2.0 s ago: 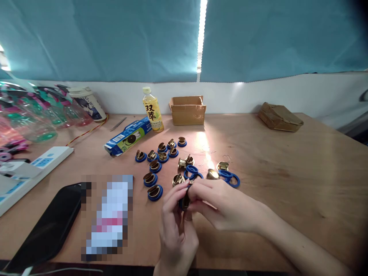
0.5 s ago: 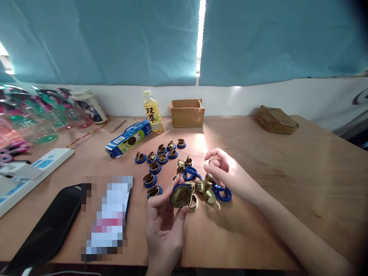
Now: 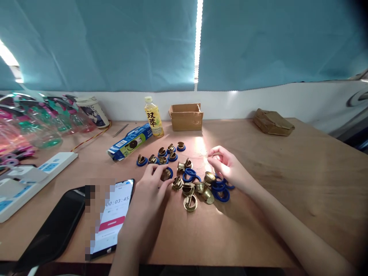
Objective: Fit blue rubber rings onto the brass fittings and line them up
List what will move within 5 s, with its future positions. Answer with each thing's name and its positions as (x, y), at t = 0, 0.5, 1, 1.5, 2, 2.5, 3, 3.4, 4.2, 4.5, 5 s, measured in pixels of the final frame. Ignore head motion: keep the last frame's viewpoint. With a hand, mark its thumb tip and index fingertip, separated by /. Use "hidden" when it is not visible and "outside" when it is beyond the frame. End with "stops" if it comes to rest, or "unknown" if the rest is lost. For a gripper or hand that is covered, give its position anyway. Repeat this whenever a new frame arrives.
brass fitting: (219, 169) (219, 169) (219, 169) (219, 169) (191, 193) (187, 192) stops
blue rubber ring: (222, 176) (222, 176) (222, 176) (222, 176) (222, 177) (222, 177) (214, 164) (194, 189) (189, 190) stops
left hand: (169, 178)/(169, 170) (170, 178)/(173, 167) (185, 189)/(188, 179) (183, 194)/(188, 188) (192, 201)/(189, 184) (188, 200)/(186, 186) (187, 199)/(190, 185) (188, 203)/(183, 185) (188, 202)/(182, 178) (182, 200)/(179, 176) (179, 194)/(179, 178)
right hand: (207, 158)/(210, 158) (218, 158)/(216, 158) (221, 161)/(221, 165) (220, 163)/(221, 167) (190, 184)/(194, 187) (223, 180)/(229, 180) (219, 158)/(216, 168) (196, 178)/(201, 190) (193, 177)/(197, 189) (193, 180)/(195, 189) (193, 180)/(190, 183)

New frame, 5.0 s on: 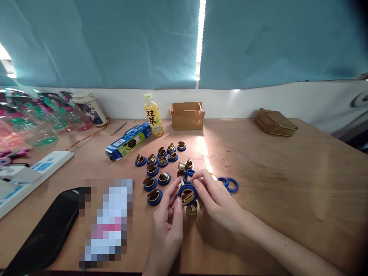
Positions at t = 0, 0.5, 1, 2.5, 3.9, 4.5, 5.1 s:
brass fitting: (188, 196) (188, 193) (188, 200) (193, 202) (184, 194) (184, 198) (185, 198)
blue rubber ring: (187, 195) (188, 193) (188, 200) (194, 203) (184, 193) (184, 199) (185, 199)
left hand: (180, 198)/(179, 180) (182, 195)/(182, 184) (188, 206)/(188, 186) (187, 196)/(186, 185) (187, 200)/(177, 182) (190, 204)/(173, 183) (189, 204)/(172, 183)
right hand: (194, 183)/(192, 186) (196, 188)/(191, 182) (192, 193)/(192, 186) (200, 198)/(195, 187) (189, 200)/(189, 197) (227, 163)/(229, 159) (225, 160)/(226, 163)

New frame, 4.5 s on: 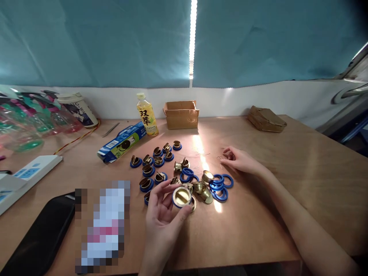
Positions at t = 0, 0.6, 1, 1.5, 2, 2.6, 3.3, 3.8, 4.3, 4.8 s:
brass fitting: (182, 197) (182, 197) (183, 197) (183, 204) (184, 217) (177, 218) (185, 203) (181, 204) (184, 199) (184, 199)
blue rubber ring: (182, 198) (182, 198) (183, 198) (183, 205) (179, 211) (174, 218) (184, 203) (178, 204) (184, 199) (183, 199)
left hand: (187, 202)/(170, 183) (187, 202)/(169, 183) (187, 200)/(171, 183) (179, 199)/(178, 182) (185, 197)/(190, 200) (190, 203)/(190, 220) (184, 206)/(177, 185) (190, 219)/(179, 191) (193, 209)/(181, 185) (192, 209)/(182, 186)
right hand: (222, 161)/(224, 156) (220, 158)/(221, 161) (220, 153)/(221, 157) (202, 178)/(208, 179) (194, 218)/(197, 215) (190, 209)/(196, 208) (194, 185)/(198, 190) (192, 189)/(194, 193) (190, 196)/(192, 197) (187, 204)/(194, 198)

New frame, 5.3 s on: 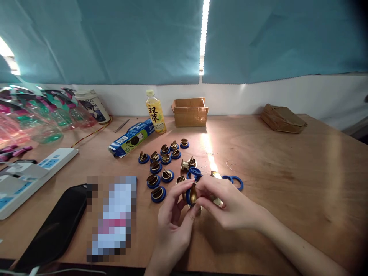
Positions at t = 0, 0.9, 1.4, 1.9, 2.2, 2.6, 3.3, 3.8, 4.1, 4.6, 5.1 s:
brass fitting: (191, 195) (188, 202) (188, 207) (188, 207) (190, 198) (191, 201) (195, 205) (198, 206) (183, 210) (160, 212) (157, 208)
blue rubber ring: (190, 195) (186, 202) (187, 206) (186, 205) (190, 198) (190, 200) (193, 205) (197, 205) (187, 207) (162, 211) (158, 211)
left hand: (196, 203)/(192, 185) (191, 205)/(191, 200) (192, 210)/(190, 205) (195, 215)/(187, 200) (197, 209)/(189, 188) (199, 215)/(189, 189) (202, 215)/(196, 193) (203, 215)/(199, 194) (191, 208)/(184, 198) (166, 220)/(159, 208) (173, 214)/(171, 207)
right hand: (202, 202)/(203, 203) (201, 203)/(191, 206) (200, 208)/(187, 210) (199, 214)/(191, 217) (199, 203)/(198, 189) (201, 199)/(198, 188) (200, 209)/(201, 196) (203, 205)/(199, 192) (210, 178)/(207, 172) (223, 165)/(222, 158) (220, 168)/(218, 166)

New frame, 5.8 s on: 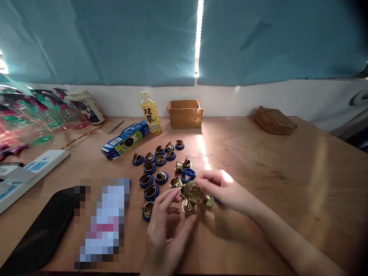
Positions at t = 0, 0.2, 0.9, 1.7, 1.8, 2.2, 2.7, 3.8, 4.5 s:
brass fitting: (193, 192) (184, 209) (179, 205) (190, 213) (191, 212) (194, 209) (194, 215) (196, 218) (191, 212)
blue rubber ring: hidden hidden (217, 182) (192, 211) (192, 212) (194, 212) (193, 217) (195, 219) (191, 213)
left hand: (187, 213)/(180, 192) (186, 216)/(180, 195) (184, 213)/(174, 193) (202, 219)/(194, 204) (201, 218)/(194, 203) (193, 220)/(190, 198) (188, 215)/(190, 203) (191, 222)/(186, 201) (193, 219)/(186, 201)
right hand: (194, 181)/(197, 192) (184, 197)/(187, 208) (218, 179)/(223, 181) (199, 224)/(202, 212) (197, 228)/(202, 214) (196, 231)/(199, 209) (204, 210)/(198, 202) (201, 211)/(196, 211) (202, 213)/(191, 212)

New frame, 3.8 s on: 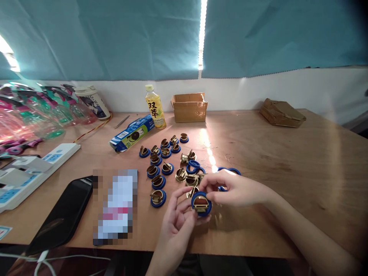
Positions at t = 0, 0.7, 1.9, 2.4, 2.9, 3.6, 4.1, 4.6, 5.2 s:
left hand: (197, 207)/(191, 190) (199, 205)/(191, 189) (197, 206)/(205, 202) (197, 203)/(199, 190) (205, 215)/(193, 196) (206, 218)/(196, 197) (207, 217)/(198, 197) (206, 216)/(196, 196) (203, 212)/(192, 194)
right hand: (207, 199)/(201, 198) (207, 200)/(197, 199) (211, 203)/(212, 210) (210, 211)/(206, 205) (227, 154)/(228, 152) (224, 156)/(229, 155) (224, 155)/(230, 160) (227, 146)/(234, 157) (200, 190)/(208, 200)

